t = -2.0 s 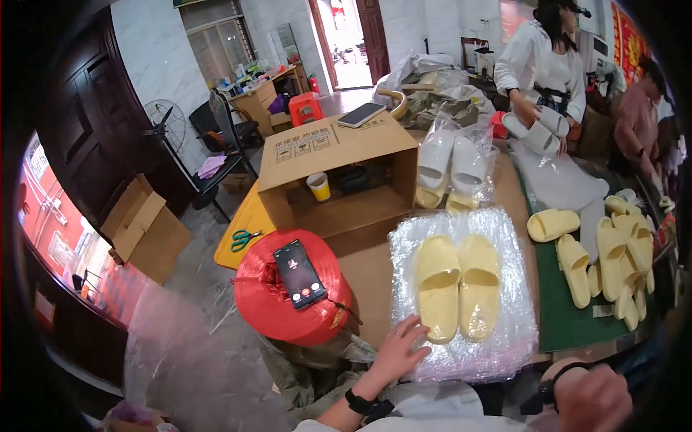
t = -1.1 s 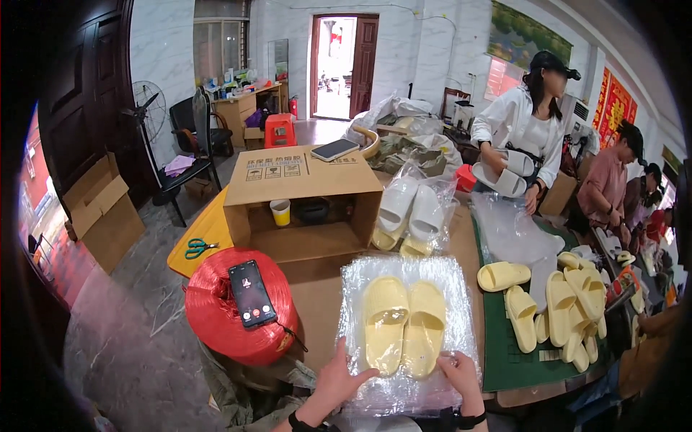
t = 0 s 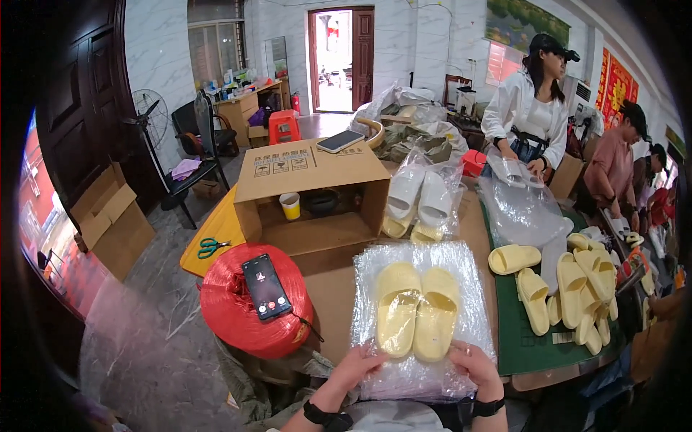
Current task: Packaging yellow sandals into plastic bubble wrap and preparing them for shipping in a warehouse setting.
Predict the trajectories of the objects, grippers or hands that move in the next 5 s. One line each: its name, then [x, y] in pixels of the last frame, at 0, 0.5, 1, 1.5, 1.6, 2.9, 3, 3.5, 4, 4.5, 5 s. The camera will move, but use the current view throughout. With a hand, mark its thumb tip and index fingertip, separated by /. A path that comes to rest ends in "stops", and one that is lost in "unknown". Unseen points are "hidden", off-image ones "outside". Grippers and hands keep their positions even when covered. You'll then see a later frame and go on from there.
pair of yellow sandals in clear bag: [416, 311] [427, 319] [434, 306] [427, 314] [427, 314] [411, 343] [360, 379] [256, 392] hidden hidden hidden
left hand: [384, 353]/[382, 343] [378, 354]/[380, 352] [370, 338]/[379, 334] [386, 358]/[385, 355] [392, 358]/[387, 358] [359, 390]/[364, 367] [310, 405]/[314, 381] [222, 395]/[229, 395] [263, 357]/[276, 358] [271, 365]/[268, 362] [322, 406]/[324, 414]
right hand: [451, 352]/[446, 343] [481, 351]/[478, 339] [487, 326]/[485, 323] [471, 344]/[472, 339] [461, 348]/[466, 339] [430, 391]/[435, 367] [433, 379]/[437, 351] [437, 362]/[441, 339] stops

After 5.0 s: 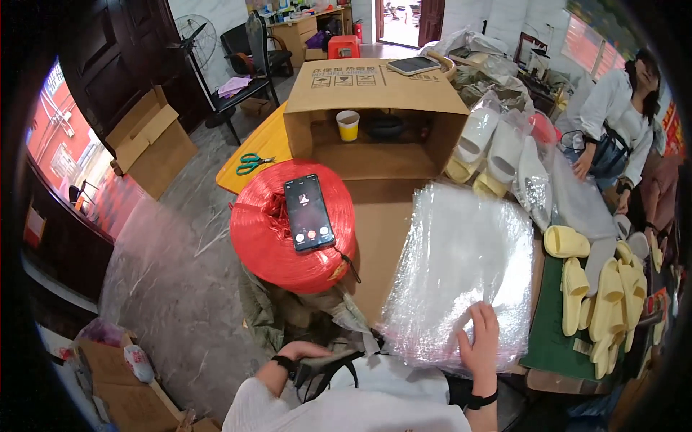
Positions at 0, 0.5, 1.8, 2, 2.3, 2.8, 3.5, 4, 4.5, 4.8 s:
yellow sandal: [573, 295] [573, 295] [558, 288] [542, 299] [542, 308] [539, 305] [472, 310] stops
yellow sandal: [567, 242] [567, 242] [567, 242] [560, 276] [555, 274] [552, 273] [514, 291] [508, 294] stops
left hand: [341, 346]/[340, 353] [432, 346]/[445, 319] [445, 328]/[453, 298] [445, 328]/[454, 297] [443, 328]/[452, 297] [446, 327]/[454, 297] stops
right hand: [468, 335]/[481, 311] [462, 331]/[476, 309] [556, 299]/[559, 302] [542, 318]/[544, 314] [548, 315]/[557, 302] [552, 297]/[556, 288] [496, 312]/[503, 304] [484, 311]/[492, 304] stops

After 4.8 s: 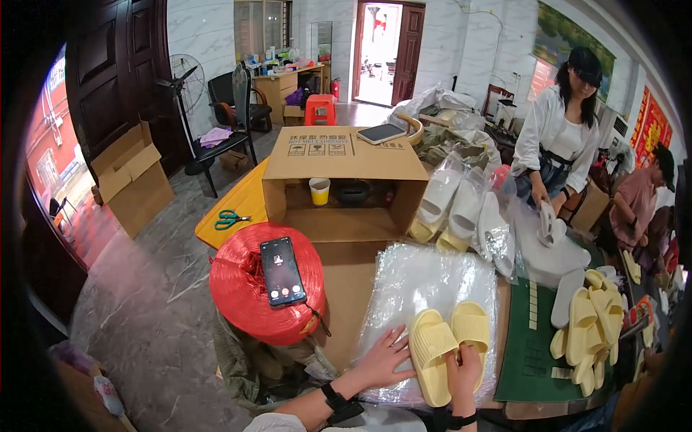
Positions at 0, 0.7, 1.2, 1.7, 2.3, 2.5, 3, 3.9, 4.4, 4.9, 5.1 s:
yellow sandal: [432, 355] [432, 355] [433, 355] [491, 373] [440, 354] [435, 352] [452, 352] [486, 378] [482, 370] [434, 356] [434, 357]
yellow sandal: [470, 336] [470, 337] [470, 339] [525, 348] [480, 347] [475, 345] [491, 344] [523, 360] [521, 351] [472, 340] [473, 340]
right hand: [450, 354]/[458, 349] [450, 354]/[458, 349] [452, 354]/[457, 350] [501, 376]/[506, 365] [451, 356]/[464, 362] [449, 355]/[461, 359] [466, 358]/[471, 365] [499, 382]/[509, 371] [494, 374]/[506, 361] [449, 361]/[459, 362] [450, 360]/[459, 361]

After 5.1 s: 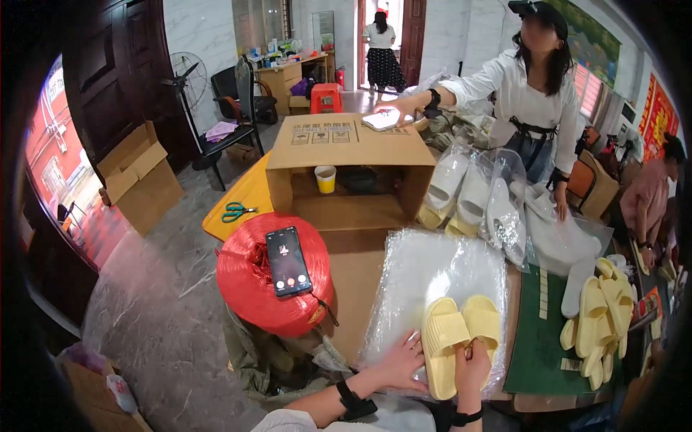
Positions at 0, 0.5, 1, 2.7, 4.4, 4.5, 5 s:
yellow sandal: [443, 346] [443, 345] [442, 344] [501, 393] [428, 303] [429, 311] [429, 311]
yellow sandal: [482, 328] [481, 330] [481, 330] [539, 370] [467, 303] [466, 314] [466, 314]
clear plastic bag: [439, 305] [439, 305] [439, 305] [439, 313] [445, 318] stops
left hand: [427, 390]/[433, 348] [425, 388]/[431, 347] [426, 387]/[431, 345] [427, 334]/[429, 326] [425, 392]/[451, 380] [412, 389]/[436, 372] [421, 358]/[427, 331]
right hand: [459, 349]/[468, 350] [458, 347]/[467, 348] [456, 345]/[466, 350] [509, 395]/[525, 383] [445, 313]/[454, 301] [434, 344]/[442, 325] [513, 377]/[512, 387]

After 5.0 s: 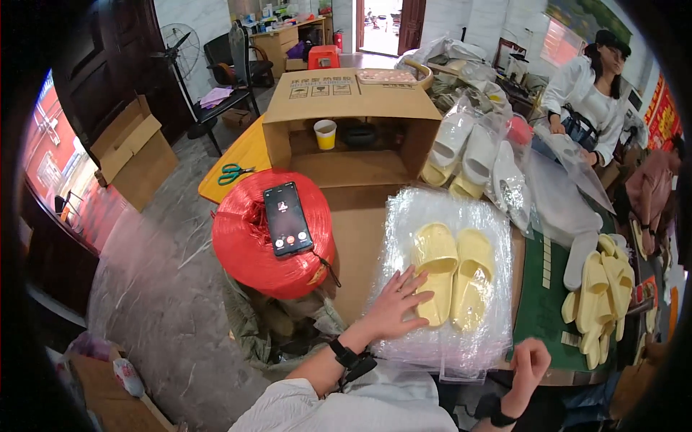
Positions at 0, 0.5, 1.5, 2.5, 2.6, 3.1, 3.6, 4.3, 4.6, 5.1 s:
left hand: [425, 322]/[432, 293] [422, 321]/[430, 296] [414, 317]/[413, 291] [404, 324]/[384, 284] [402, 323]/[390, 285] [385, 304]/[380, 282] [398, 325]/[404, 314] [397, 336]/[406, 321] [391, 327]/[405, 313] [385, 304]/[398, 310]
right hand: [519, 347]/[517, 357] [477, 309]/[479, 310] [474, 313]/[484, 306] [473, 331]/[488, 316] [473, 329]/[486, 315] [488, 325]/[490, 316] [479, 335]/[482, 321] [471, 352]/[470, 333] [475, 345]/[480, 324] [503, 327]/[500, 326]

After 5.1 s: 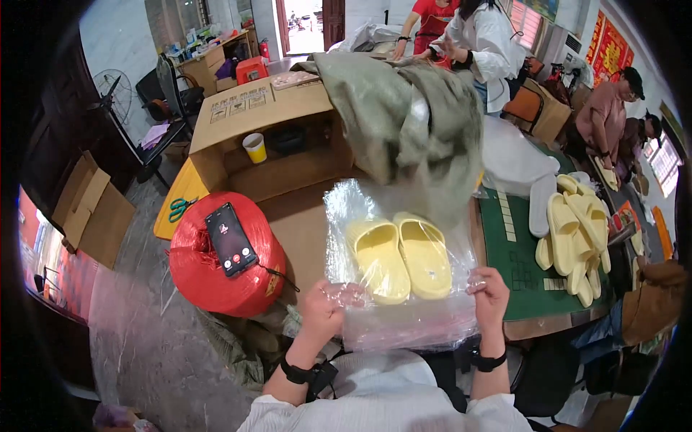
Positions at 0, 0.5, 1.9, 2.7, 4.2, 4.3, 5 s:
yellow sandal: [378, 259] [372, 261] [233, 363] hidden hidden hidden hidden
yellow sandal: [424, 255] [416, 261] [265, 382] hidden hidden hidden hidden
clear plastic bag: [402, 268] [394, 266] [249, 374] hidden hidden hidden hidden
yellow sandal: [562, 232] [562, 232] [562, 232] [562, 232] [558, 232] [560, 230] [489, 242]
left hand: [343, 299]/[357, 302] [364, 305]/[355, 290] [222, 386]/[226, 380] [286, 335]/[279, 323] [383, 308]/[381, 278] stops
right hand: [475, 292]/[470, 292] [433, 300]/[435, 293] [406, 325]/[408, 298] [402, 320]/[407, 299] [562, 260]/[563, 259] [562, 262]/[563, 260] [503, 286]/[508, 277]

